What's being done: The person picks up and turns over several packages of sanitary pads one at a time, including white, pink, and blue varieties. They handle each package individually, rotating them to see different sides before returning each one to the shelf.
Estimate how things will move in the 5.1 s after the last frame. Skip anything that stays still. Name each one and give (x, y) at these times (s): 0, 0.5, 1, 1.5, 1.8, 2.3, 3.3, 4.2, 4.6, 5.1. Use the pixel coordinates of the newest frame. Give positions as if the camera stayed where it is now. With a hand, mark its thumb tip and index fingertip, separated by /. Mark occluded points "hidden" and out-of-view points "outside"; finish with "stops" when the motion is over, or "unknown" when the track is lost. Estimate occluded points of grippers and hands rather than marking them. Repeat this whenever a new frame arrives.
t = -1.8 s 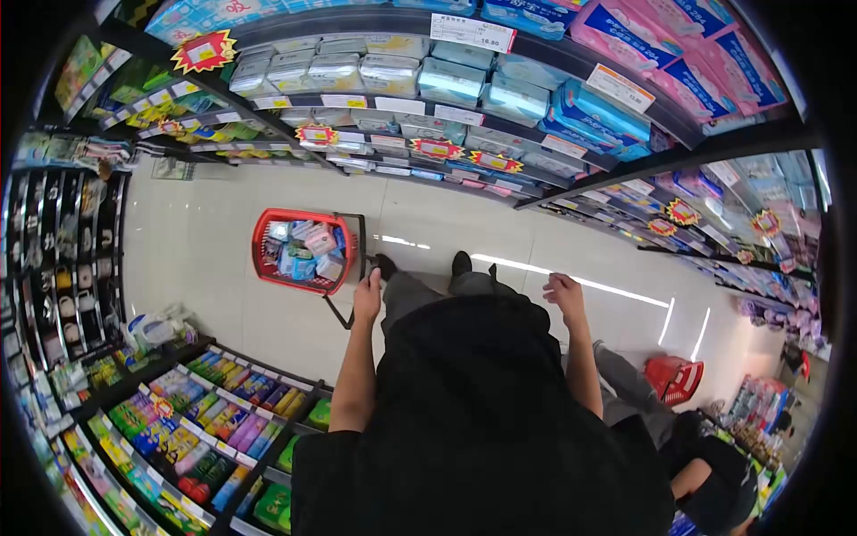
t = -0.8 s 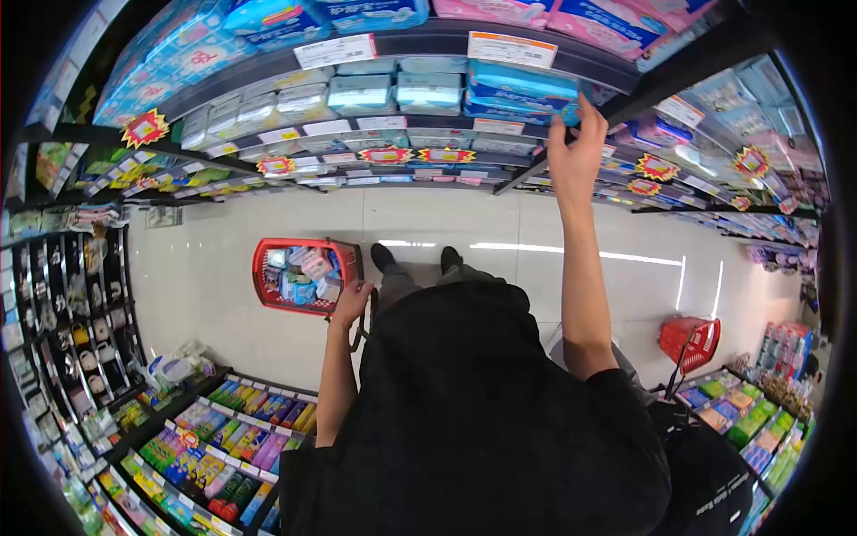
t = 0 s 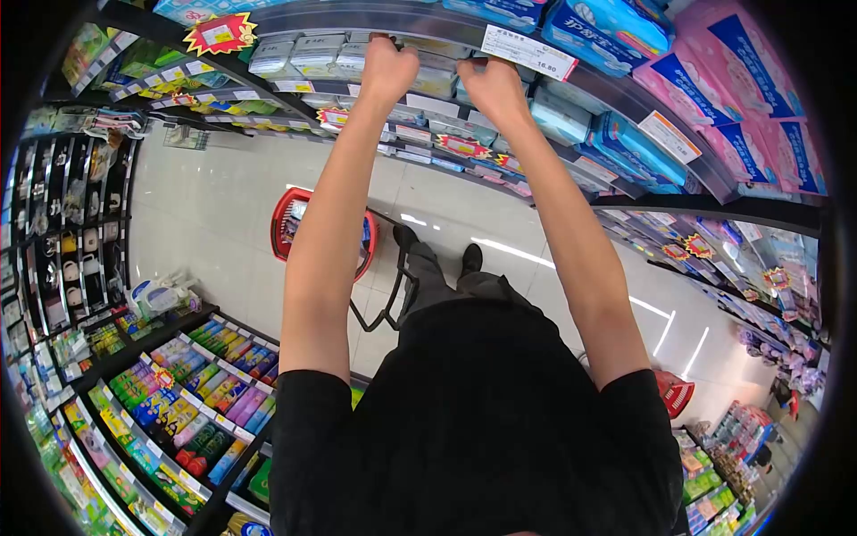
white and yellow ABC pad pack: (435, 48) (433, 57) (469, 209) (495, 239) (478, 237) (485, 236) (464, 266) (440, 58) (439, 45) (437, 46)
left hand: (415, 46)/(407, 26) (406, 85)/(386, 46) (455, 195)/(447, 200) (474, 209)/(478, 219) (458, 201)/(466, 216) (459, 245)/(441, 210) (468, 285)/(447, 255) (405, 67)/(395, 52) (400, 37)/(396, 23) (399, 57)/(386, 42)
right hand: (460, 62)/(474, 50) (447, 93)/(473, 55) (510, 207)/(510, 170) (542, 214)/(519, 210) (529, 225)/(500, 245) (538, 256)/(538, 205) (515, 280)/(525, 222) (459, 82)/(470, 75) (459, 50)/(471, 48) (469, 63)/(484, 53)

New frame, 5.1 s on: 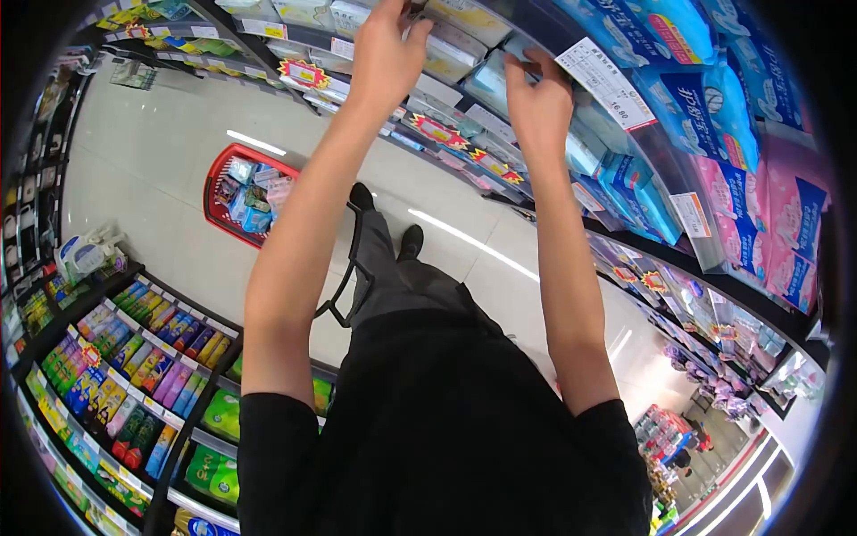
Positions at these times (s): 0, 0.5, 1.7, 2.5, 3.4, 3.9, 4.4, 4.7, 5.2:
red wheeled shopping basket with goods: (252, 197) (252, 197) (258, 211) (281, 221) (298, 230) stops
bright blue pad pack: (647, 196) (647, 196) (647, 196) (647, 196) (641, 203) (637, 260) (605, 312) (572, 305) (563, 319)
left hand: (424, 22)/outside (334, 300)/(334, 294) (335, 322)/(334, 322) (377, 314)/(376, 310) (620, 215)/(623, 184) (610, 275)/(634, 247) (595, 335)/(585, 282) (577, 294)/(557, 301) (579, 338)/(569, 306)
right hand: (510, 57)/(528, 51) (518, 283)/(523, 267) (478, 336)/(483, 321) (562, 322)/(567, 307) (667, 247)/(672, 235) (642, 307)/(661, 291) (639, 335)/(654, 309) (632, 306)/(603, 286) (603, 307)/(576, 295)

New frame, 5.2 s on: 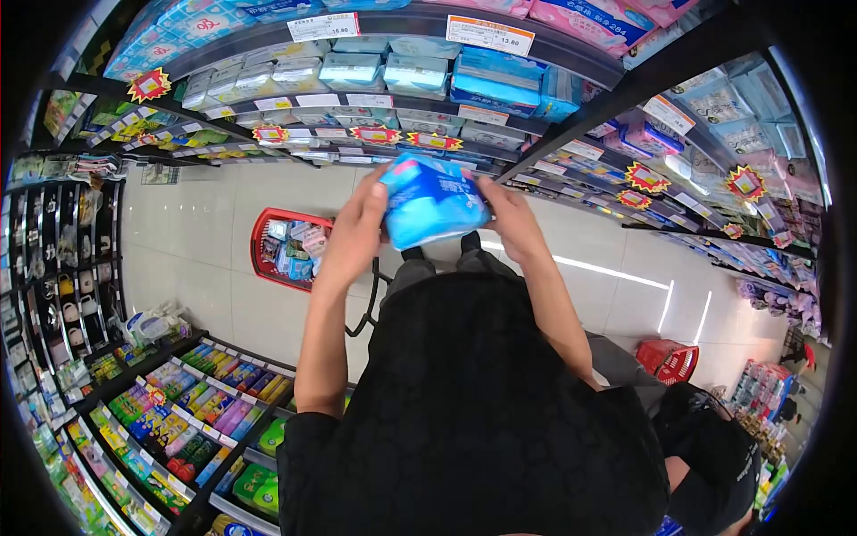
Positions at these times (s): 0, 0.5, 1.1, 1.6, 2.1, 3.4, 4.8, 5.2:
bright blue pad pack: (434, 201) (421, 210) (355, 197) (281, 231) (502, 96) (503, 70) stops
pale blue pad pack: (359, 46) (359, 46) (359, 46) (359, 46) (359, 46) (359, 49) (397, 67) (405, 173)
left hand: (383, 182)/(395, 172) (375, 212)/(363, 195) (351, 240)/(337, 205) (305, 207)/(335, 189) (481, 124)/(456, 85) (401, 56)/(383, 31) (388, 74)/(380, 41) (390, 183)/(377, 145)
right hand: (485, 176)/(465, 184) (459, 187)/(450, 190) (437, 229)/(415, 212) (472, 204)/(463, 191) (535, 136)/(555, 112) (521, 139)/(535, 117) (481, 99)/(498, 64) (450, 164)/(462, 114)

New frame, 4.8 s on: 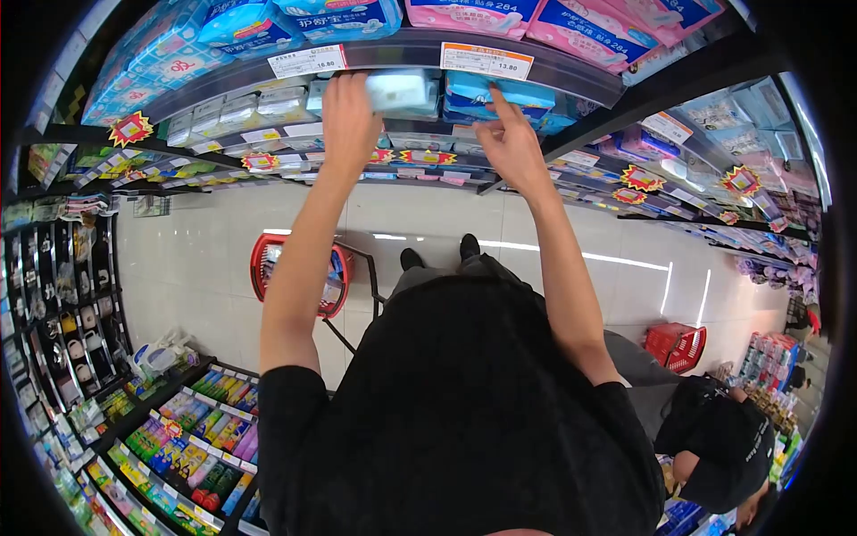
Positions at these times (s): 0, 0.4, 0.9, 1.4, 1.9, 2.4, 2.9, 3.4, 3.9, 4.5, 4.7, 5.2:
pale blue pad pack: (386, 91) (404, 206) (396, 243) (385, 250) (345, 255) (367, 267) (404, 252) (397, 265) (385, 130) (364, 98) (358, 89) (344, 69)
left hand: (379, 104)/(368, 71) (396, 228)/(377, 186) (346, 223)/(361, 243) (332, 244)/(349, 234) (307, 255)/(359, 237) (304, 275)/(344, 236) (389, 307)/(359, 244) (385, 273)/(339, 233) (380, 166)/(356, 126) (393, 72)/(380, 53) (392, 72)/(380, 50) (357, 256)/(351, 244)
right hand: (479, 127)/(494, 87) (454, 203)/(461, 148) (420, 214)/(402, 250) (417, 232)/(403, 271) (431, 245)/(412, 243) (440, 247)/(407, 255) (423, 285)/(434, 201) (435, 282)/(425, 239) (459, 225)/(472, 179) (512, 261)/(515, 245) (511, 265)/(513, 249) (473, 260)/(475, 244)

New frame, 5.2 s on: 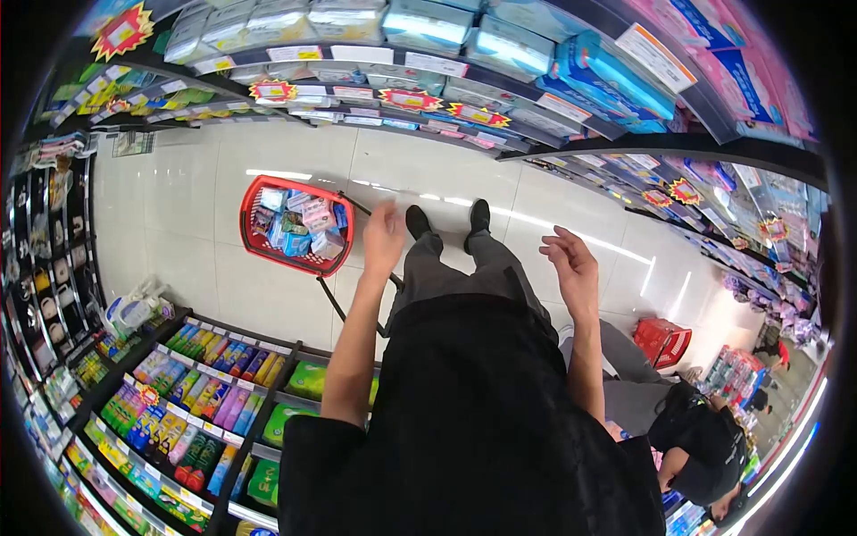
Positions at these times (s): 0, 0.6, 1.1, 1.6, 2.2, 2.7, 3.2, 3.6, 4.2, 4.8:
red wheeled shopping basket with goods: (297, 225) (291, 230) (322, 241) (354, 246) (336, 266) (333, 273) (338, 270) (358, 266) (438, 260) (440, 258)
left hand: (399, 217)/(392, 202) (385, 282)/(375, 287) (425, 282)/(396, 267) (447, 301)/(434, 280) (445, 345)/(437, 343) (433, 361)/(424, 363) (446, 358)/(434, 356) (480, 342)/(461, 338) (556, 311)/(536, 319) (708, 178)/(707, 151)
right hand: (554, 248)/(554, 230) (515, 241)/(514, 224) (586, 282)/(580, 272) (600, 303)/(594, 296) (573, 317)/(567, 309) (559, 327)/(554, 320) (565, 330)/(560, 325) (594, 312)/(589, 306) (694, 249)/(686, 237) (725, 193)/(722, 181)

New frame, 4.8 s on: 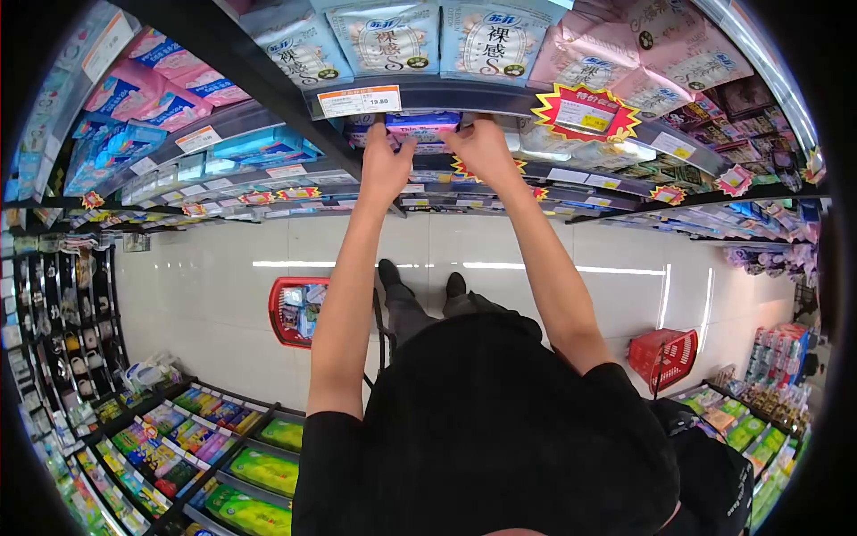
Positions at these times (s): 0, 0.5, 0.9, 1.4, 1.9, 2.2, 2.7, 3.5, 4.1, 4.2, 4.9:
red wheeled shopping basket with goods: (308, 312) (308, 312) (308, 312) (308, 312) (308, 312) (308, 312) (308, 312) (308, 312) (315, 306) (317, 301) (332, 272)
pink pad pack with blue stripe: (422, 126) (437, 207) (448, 246) (450, 250) (435, 256) (437, 257) (438, 267) (448, 242) (480, 226) (490, 231) (529, 229)
left hand: (405, 139)/(387, 115) (426, 248)/(400, 201) (396, 224)/(417, 221) (403, 240)/(406, 223) (406, 258)/(397, 240) (445, 288)/(399, 233) (449, 311)/(403, 246) (353, 284)/(353, 287) (340, 290)/(344, 307) (344, 273)/(347, 289) (392, 269)/(390, 285)
right hand: (441, 136)/(453, 124) (470, 225)/(466, 192) (492, 229)/(487, 230) (487, 237)/(486, 248) (477, 235)/(461, 248) (481, 230)/(451, 248) (478, 242)/(448, 249) (453, 243)/(459, 222) (494, 227)/(489, 206) (504, 231)/(498, 209) (550, 228)/(538, 209)

